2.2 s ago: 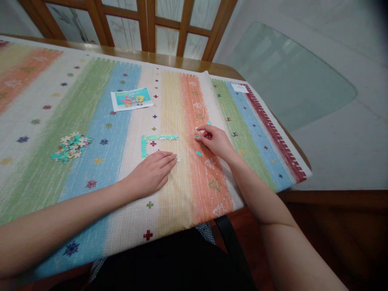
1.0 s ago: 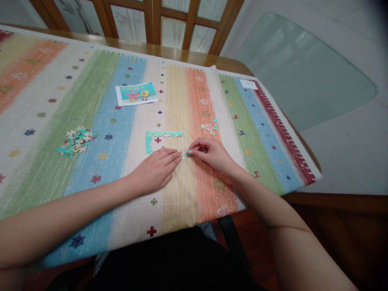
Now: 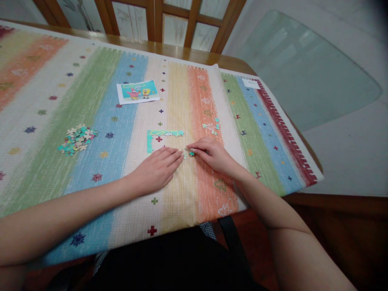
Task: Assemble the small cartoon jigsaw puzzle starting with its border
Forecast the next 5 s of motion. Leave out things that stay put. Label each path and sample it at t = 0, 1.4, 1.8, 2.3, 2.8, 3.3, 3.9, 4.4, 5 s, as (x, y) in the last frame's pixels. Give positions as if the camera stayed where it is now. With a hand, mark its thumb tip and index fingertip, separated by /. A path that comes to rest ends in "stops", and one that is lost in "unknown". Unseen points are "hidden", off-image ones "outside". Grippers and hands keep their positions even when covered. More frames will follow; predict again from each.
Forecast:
teal puzzle piece: (192, 153) (192, 151) (194, 150) (193, 150) (190, 149) (187, 145) (190, 145) (192, 145) (192, 152)
left hand: (173, 171)/(182, 159) (179, 191)/(193, 192) (182, 193)/(192, 195) (183, 192)/(191, 193) (182, 192)/(191, 192) (182, 192)/(190, 191) (182, 192)/(189, 191) (181, 191)/(190, 191) (177, 173)/(184, 160)
right hand: (192, 151)/(185, 151) (191, 150)/(190, 151) (192, 146)/(195, 148) (192, 146)/(197, 149) (193, 145)/(199, 147) (188, 148)/(185, 145) (190, 145)/(191, 147) (192, 144)/(190, 144) (191, 149)/(189, 150)

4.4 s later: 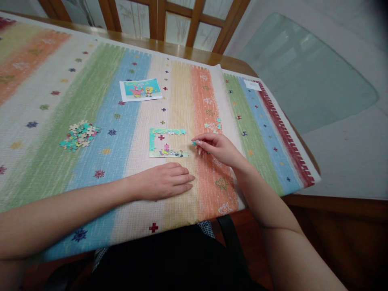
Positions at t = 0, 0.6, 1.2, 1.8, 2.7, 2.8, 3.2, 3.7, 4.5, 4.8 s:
teal puzzle piece: (195, 144) (194, 151) (192, 149) (194, 151) (192, 147) (193, 149) (193, 150) (190, 154) (191, 149) (191, 149)
left hand: (183, 189)/(192, 190) (179, 172)/(185, 159) stops
right hand: (195, 143)/(193, 143) (193, 148)/(191, 149) (191, 145)/(188, 146) (194, 149)/(195, 150) (190, 147)/(189, 146) (190, 148)/(193, 146) (189, 150)/(193, 147) (189, 150)/(190, 151) (191, 145)/(191, 145) (197, 153)/(193, 152)

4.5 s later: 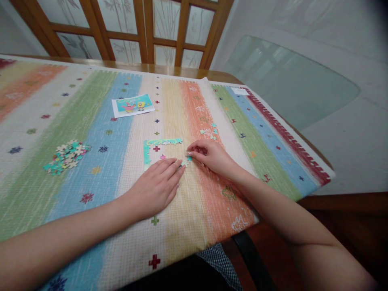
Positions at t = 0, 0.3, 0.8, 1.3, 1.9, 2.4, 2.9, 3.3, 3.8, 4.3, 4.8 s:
pale green puzzle piece: (202, 132) (202, 132) (202, 132) (202, 132) (202, 132) (202, 132) (202, 132) (203, 133) (203, 137) (197, 155) (198, 161)
right hand: (188, 153)/(188, 153) (196, 161)/(192, 161) (199, 167)/(191, 160) (196, 162)/(190, 157) (193, 160)/(189, 155) (221, 129)/(214, 127) (208, 132)/(205, 129) (201, 133)/(204, 133) (201, 136)/(200, 134) (196, 154)/(195, 152) (195, 166)/(199, 159)

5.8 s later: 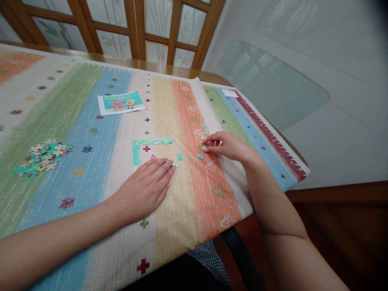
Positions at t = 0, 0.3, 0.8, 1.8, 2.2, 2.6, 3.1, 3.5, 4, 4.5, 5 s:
pale green and white puzzle piece: (204, 137) (204, 137) (206, 138) (179, 161) (178, 163) stops
right hand: (206, 149)/(204, 146) (207, 156)/(202, 153) (207, 140)/(204, 138) (177, 161)/(180, 163) (177, 161)/(180, 163) (181, 164)/(177, 159) (184, 167)/(189, 168) (182, 162)/(185, 164) (183, 157)/(188, 162) (189, 163)/(180, 156) (184, 160)/(179, 154)

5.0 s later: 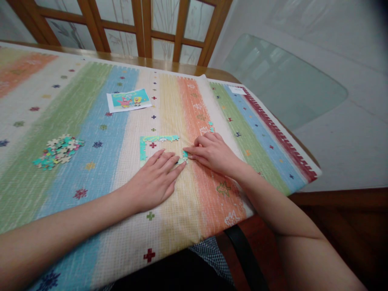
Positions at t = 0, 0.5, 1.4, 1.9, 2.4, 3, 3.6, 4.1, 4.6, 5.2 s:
pale green puzzle piece: hidden hidden (209, 146) (209, 145) (209, 145) (188, 159) stops
right hand: (189, 157)/(184, 151) (188, 155)/(184, 151) (208, 133)/(200, 132) (213, 147)/(209, 146) (206, 146)/(211, 145) (189, 158)/(187, 159) (194, 155)/(193, 157) (192, 159)/(193, 160) (191, 159)/(192, 159) (192, 156)/(193, 157)

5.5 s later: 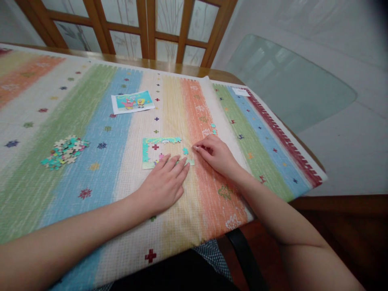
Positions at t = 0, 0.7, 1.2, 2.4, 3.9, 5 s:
right hand: (195, 147)/(192, 150) (186, 154)/(192, 151) (190, 155)/(190, 155) (193, 156)/(189, 155) (215, 138)/(213, 136) (211, 159)/(213, 154)

